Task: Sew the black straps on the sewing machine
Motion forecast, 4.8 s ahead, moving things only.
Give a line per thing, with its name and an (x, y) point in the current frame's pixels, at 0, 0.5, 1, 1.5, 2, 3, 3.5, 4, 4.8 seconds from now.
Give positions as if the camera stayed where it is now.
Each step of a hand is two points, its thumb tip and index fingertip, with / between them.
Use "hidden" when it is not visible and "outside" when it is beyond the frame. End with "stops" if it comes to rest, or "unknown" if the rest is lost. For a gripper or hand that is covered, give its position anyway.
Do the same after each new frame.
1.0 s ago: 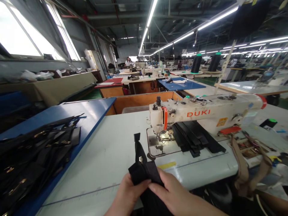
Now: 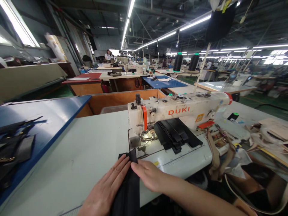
black fabric zipper panel: (128, 186) (124, 184) (125, 187) (122, 194) (119, 203) (129, 189) (131, 183) (131, 178) (131, 181)
narrow black strap: hidden hidden hidden (166, 179) (140, 192) (141, 186) (142, 181) (142, 177) (142, 177)
left hand: (116, 183)/(131, 166) (118, 178)/(130, 163) (118, 177)/(130, 164) (117, 180)/(130, 167) (114, 190)/(129, 178) (132, 175)/(140, 167) (128, 172)/(141, 160) stops

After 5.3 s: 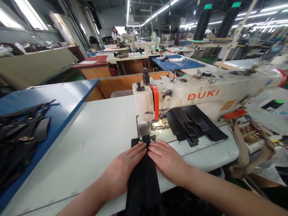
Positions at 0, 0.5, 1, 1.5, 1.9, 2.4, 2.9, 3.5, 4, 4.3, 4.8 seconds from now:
black fabric zipper panel: (139, 177) (141, 173) (144, 158) (144, 153) (145, 156) (146, 153) (146, 154) (145, 155) (145, 155) (146, 154) (147, 153)
narrow black strap: (151, 174) (152, 168) (154, 155) (154, 151) (155, 154) stops
left hand: (133, 173)/(149, 151) (140, 162)/(152, 147) (144, 148)/(153, 136) (144, 146)/(153, 134) (139, 153)/(152, 137) (140, 180)/(159, 174) (139, 183)/(158, 174) (132, 186)/(160, 175) (140, 175)/(158, 172) (151, 183)/(163, 176) (146, 182)/(162, 175)
right hand: (151, 160)/(147, 155) (151, 153)/(148, 151) (154, 140)/(152, 142) (155, 138)/(151, 139) (154, 140)/(151, 139) (166, 160)/(156, 158) (170, 187)/(164, 184) (170, 183)/(161, 179) (170, 184)/(159, 179) (178, 189)/(165, 185) (172, 187)/(167, 182)

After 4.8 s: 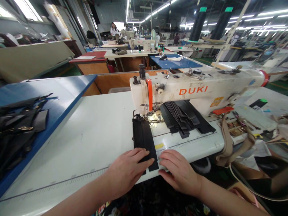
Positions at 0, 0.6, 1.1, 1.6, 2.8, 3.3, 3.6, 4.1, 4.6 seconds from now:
black fabric zipper panel: (141, 143) (141, 146) (140, 148) (138, 153) (138, 149) stops
narrow black strap: (150, 143) (149, 146) (148, 146) (147, 151) stops
left hand: (140, 167)/(155, 162) (147, 130)/(148, 126) (146, 132)/(147, 126) (146, 136)/(145, 126) (142, 141)/(144, 131) stops
right hand: (162, 171)/(158, 167) (157, 164)/(152, 161) (155, 162)/(149, 159) (151, 171)/(147, 168) (147, 157)/(143, 146) (150, 135)/(147, 133) (148, 132)/(145, 130) (154, 140)/(150, 141) (151, 170)/(150, 156)

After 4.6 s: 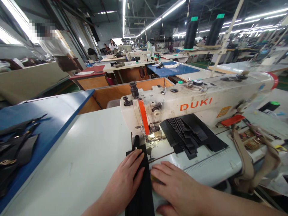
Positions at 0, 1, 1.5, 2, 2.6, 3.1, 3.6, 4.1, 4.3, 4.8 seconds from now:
black fabric zipper panel: (137, 182) (136, 183) (137, 185) (136, 186) (136, 188) (141, 176) (141, 173) (141, 176) (142, 171) (141, 172)
narrow black strap: (147, 181) (146, 183) (147, 184) (147, 186) (146, 186) (150, 174) (150, 171) stops
left hand: (142, 168)/(145, 155) (142, 166)/(145, 154) (142, 166)/(145, 154) (142, 166)/(145, 154) (140, 165)/(145, 156) (144, 152)/(147, 146) (144, 149)/(147, 144) (147, 178)/(151, 163) (150, 215)/(158, 193) (148, 214)/(159, 200)
right hand: (156, 212)/(153, 189) (147, 195)/(145, 187) (148, 196)/(142, 185) (148, 197)/(141, 183) (146, 172)/(145, 169) (149, 158)/(148, 157) (149, 155)/(147, 153) (159, 169)/(152, 166) (172, 207)/(163, 204) (172, 214)/(164, 210)

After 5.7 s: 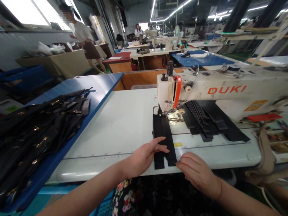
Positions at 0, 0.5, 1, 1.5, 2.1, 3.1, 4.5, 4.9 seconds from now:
black fabric zipper panel: (160, 139) (160, 137) (161, 136) (161, 135) (160, 138) (161, 139) (161, 137) (160, 129)
narrow black strap: (169, 140) (168, 138) (169, 138) (169, 137) (169, 138) (169, 139) (169, 139) (168, 132)
left hand: (154, 151)/(166, 139) (162, 155)/(170, 148) (168, 157)/(174, 158) (169, 158)/(174, 158) (168, 145)/(171, 140) (170, 139)/(170, 131) (166, 167)/(173, 162) (165, 155)/(171, 151)
right hand: (183, 169)/(175, 167) (181, 167)/(174, 165) (182, 167)/(174, 165) (182, 166)/(175, 165) (181, 166)/(175, 165) (181, 167)/(175, 166) (181, 165)/(173, 159) (177, 152)/(172, 151)

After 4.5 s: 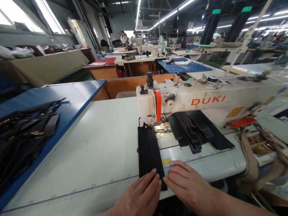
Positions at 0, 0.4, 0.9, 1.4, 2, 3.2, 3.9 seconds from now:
black fabric zipper panel: (148, 156) (147, 145) (145, 132) (143, 124) (127, 157) (89, 169) hidden
narrow black strap: (157, 157) (156, 148) (153, 134) (146, 143) (136, 157) (96, 173) hidden
left hand: (154, 197)/(163, 187) (153, 180)/(160, 172) (152, 148)/(155, 145) (150, 132)/(151, 131) (131, 196)/(139, 184) (59, 184)/(58, 182) unknown
right hand: (173, 189)/(162, 183) (167, 173)/(162, 171) (159, 146)/(160, 147) (160, 138)/(159, 142) (159, 146)/(155, 149) (158, 156)/(153, 154) (168, 148)/(161, 146)

